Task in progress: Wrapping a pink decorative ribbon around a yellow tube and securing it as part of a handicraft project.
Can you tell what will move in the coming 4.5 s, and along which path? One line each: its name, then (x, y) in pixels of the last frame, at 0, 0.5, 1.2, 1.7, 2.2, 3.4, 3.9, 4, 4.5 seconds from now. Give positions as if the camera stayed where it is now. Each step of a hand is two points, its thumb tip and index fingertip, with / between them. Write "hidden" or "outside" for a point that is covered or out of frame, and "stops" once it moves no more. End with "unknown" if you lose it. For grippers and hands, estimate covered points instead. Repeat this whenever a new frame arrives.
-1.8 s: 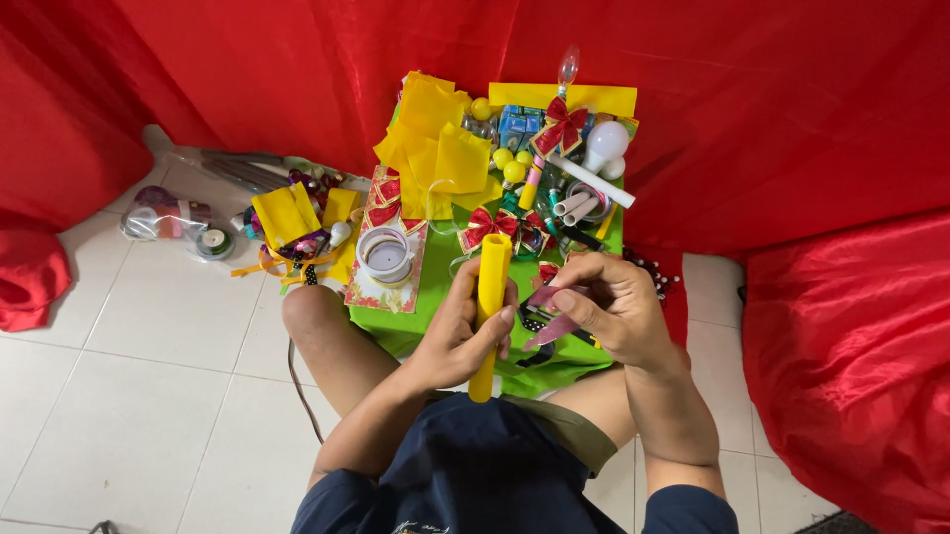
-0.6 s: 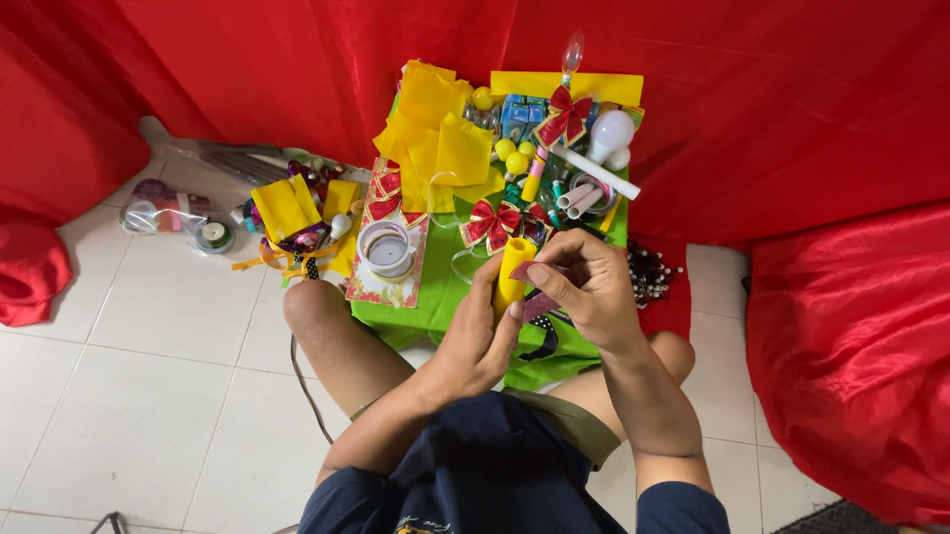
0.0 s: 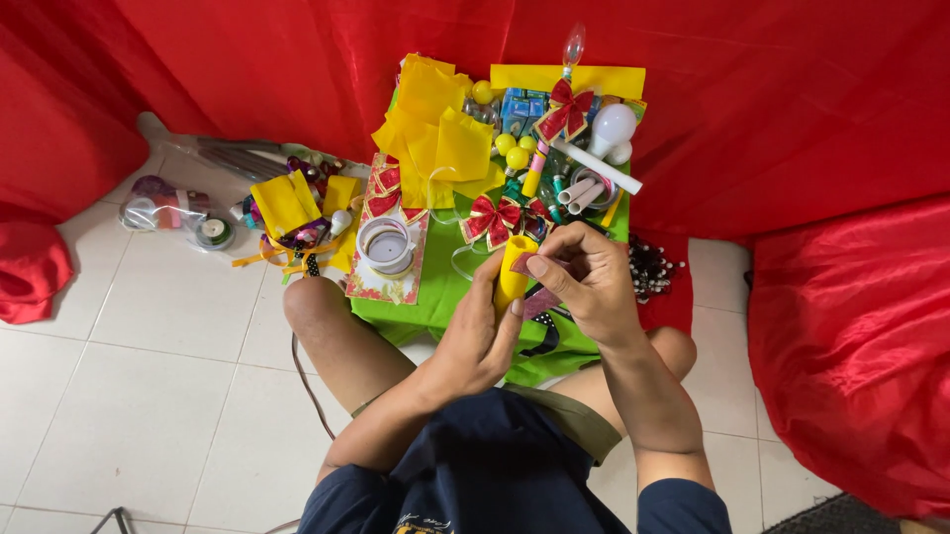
yellow tube: (508, 288) (510, 287) (503, 275) (499, 289) (500, 295) (486, 339) (486, 341) (484, 338) (484, 323)
pink glitter ribbon: (528, 270) (527, 268) (516, 281) (531, 290) (515, 304) (510, 299) (511, 285) stops
left hand: (514, 299)/(516, 237) (517, 299)/(517, 241) (504, 286)/(510, 271) (495, 294)/(503, 291) (498, 300)/(503, 301) (489, 292)/(504, 300) (515, 306)/(509, 290) (511, 299)/(503, 286) (497, 291)/(503, 271)
right hand: (526, 259)/(536, 256) (531, 261)/(543, 259) (509, 274)/(520, 277) (527, 285)/(533, 267) (514, 351)/(501, 292) (518, 298)/(537, 304) (523, 287)/(533, 291) (524, 285)/(532, 291) (520, 286)/(526, 287)

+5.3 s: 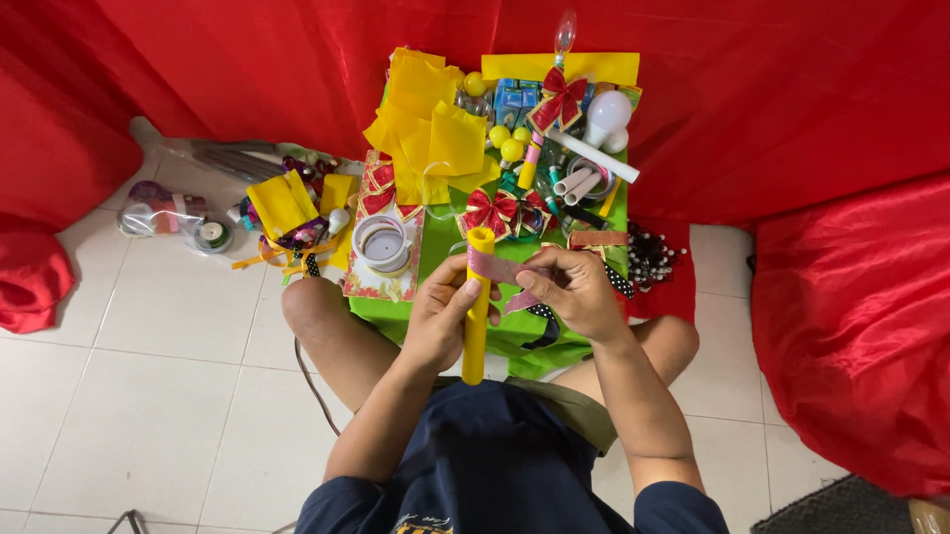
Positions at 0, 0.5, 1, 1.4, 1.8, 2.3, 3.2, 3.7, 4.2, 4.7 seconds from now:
left hand: (479, 283)/(489, 259) (479, 287)/(491, 262) (474, 280)/(491, 260) (473, 285)/(491, 267) (473, 286)/(491, 262) (488, 297)/(491, 266) (483, 289)/(498, 263) (493, 297)/(499, 265) (490, 295)/(492, 262) (496, 300)/(495, 263)

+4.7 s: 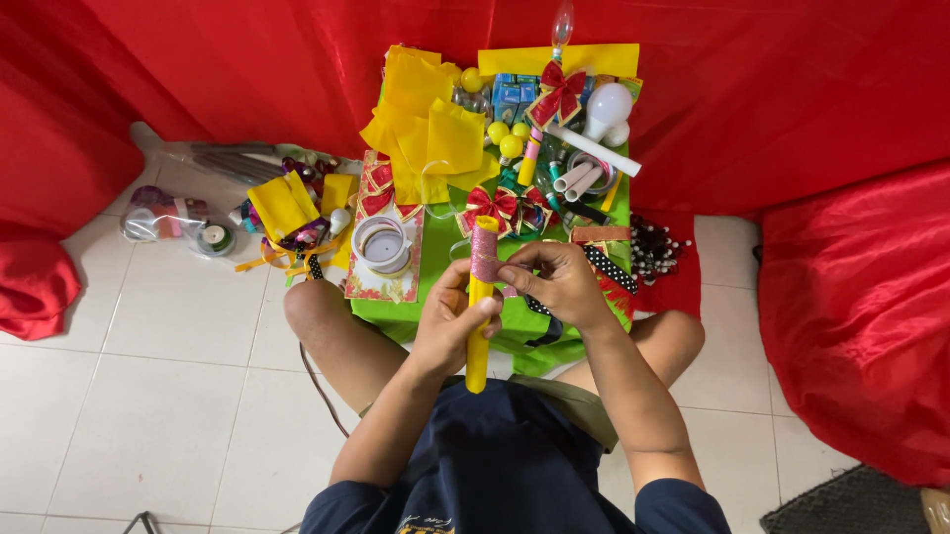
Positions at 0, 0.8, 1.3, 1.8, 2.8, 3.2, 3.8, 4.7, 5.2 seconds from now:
yellow tube: (481, 303) (476, 295) (476, 288) (475, 282) (483, 286) (493, 283) (495, 261) (494, 250) (491, 269)
pink glitter ribbon: (485, 257) (480, 255) (479, 254) (478, 253) (488, 257) (497, 245) (490, 231) (472, 221) (469, 240)
left hand: (494, 301)/(493, 262) (496, 304)/(485, 262) (481, 286)/(488, 260) (478, 287)/(485, 264) (486, 292)/(491, 263) (487, 284)/(491, 262) (483, 265)/(477, 269) (470, 235)/(472, 223) (460, 248)/(464, 236)
right hand: (495, 276)/(499, 276) (501, 272)/(504, 274) (503, 270)/(504, 272) (505, 271)/(504, 274) (504, 271)/(502, 275) (502, 271)/(502, 267) (501, 245)/(508, 243) (494, 224)/(501, 223) (500, 232)/(504, 236)

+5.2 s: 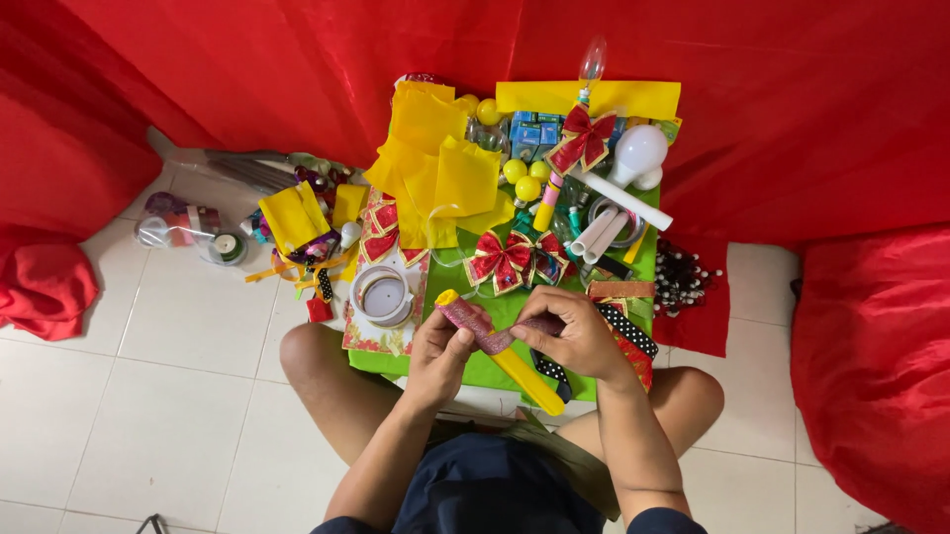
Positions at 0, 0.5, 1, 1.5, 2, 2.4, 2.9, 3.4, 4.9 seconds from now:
yellow tube: (502, 353) (510, 400) (505, 414) (492, 403) (477, 378) (461, 358) (472, 371) (477, 380) (471, 373)
pink glitter ribbon: (478, 326) (483, 370) (481, 379) (473, 369) (450, 345) (433, 329) (446, 349) (452, 359) (441, 357)
left hand: (468, 329)/(475, 312) (474, 372)/(480, 328) (472, 378)/(481, 351) (460, 367)/(476, 342) (471, 359)/(454, 327) (446, 338)/(425, 316) (463, 367)/(436, 323) (471, 381)/(455, 340) (476, 380)/(458, 338)
right hand: (512, 328)/(516, 331) (515, 382)/(515, 357) (503, 412)/(509, 380) (492, 395)/(499, 384) (479, 369)/(490, 339) (512, 382)/(484, 376) (504, 414)/(495, 384) (509, 417)/(503, 389) (519, 403)/(514, 382)

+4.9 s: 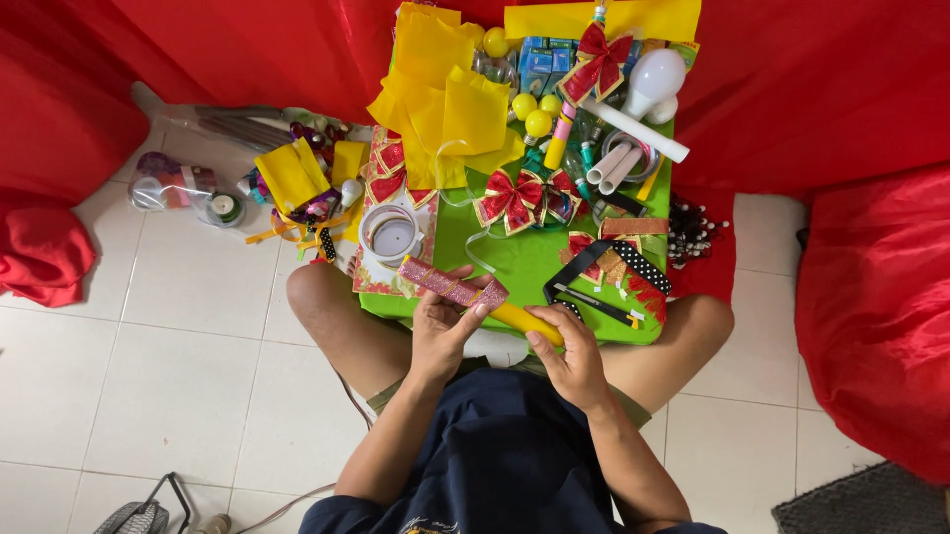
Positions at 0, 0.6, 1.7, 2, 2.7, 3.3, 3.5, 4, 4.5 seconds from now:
left hand: (489, 308)/(469, 268) (493, 314)/(475, 271) (491, 310)/(474, 269) (495, 315)/(477, 269) (499, 316)/(481, 269) (501, 318)/(485, 270) (502, 321)/(485, 273) stops

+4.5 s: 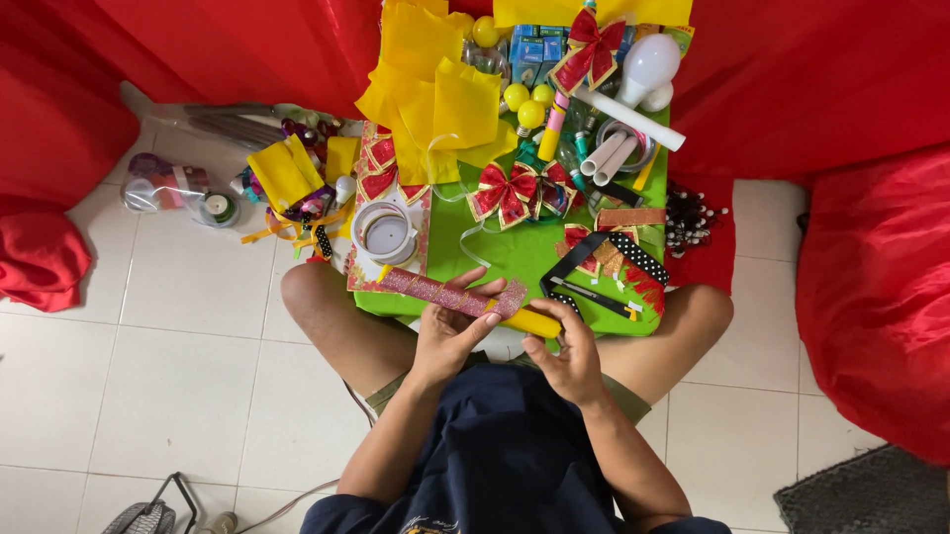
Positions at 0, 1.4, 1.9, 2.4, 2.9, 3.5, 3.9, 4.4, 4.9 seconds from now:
yellow tube: (471, 303) (475, 296) (477, 295) (475, 300) (476, 298) (470, 275) (477, 260) (475, 256) (482, 249)
pink glitter ribbon: (450, 295) (459, 289) (462, 288) (457, 292) (455, 288) (459, 273) (464, 254) (461, 247) (468, 241)
left hand: (501, 319)/(484, 269) (502, 319)/(488, 273) (506, 319)/(492, 276) (509, 318)/(490, 277) (509, 317)/(493, 276) (474, 285)/(481, 268) (473, 288)/(476, 270) (467, 312)/(471, 296) (427, 292)/(430, 285)
right hand: (525, 338)/(532, 300) (522, 329)/(529, 313) (527, 327)/(531, 317) (531, 329)/(522, 330) (528, 325)/(524, 323) (513, 298)/(517, 287) (510, 296)/(518, 286) (504, 296)/(512, 281) (609, 283)/(613, 276)

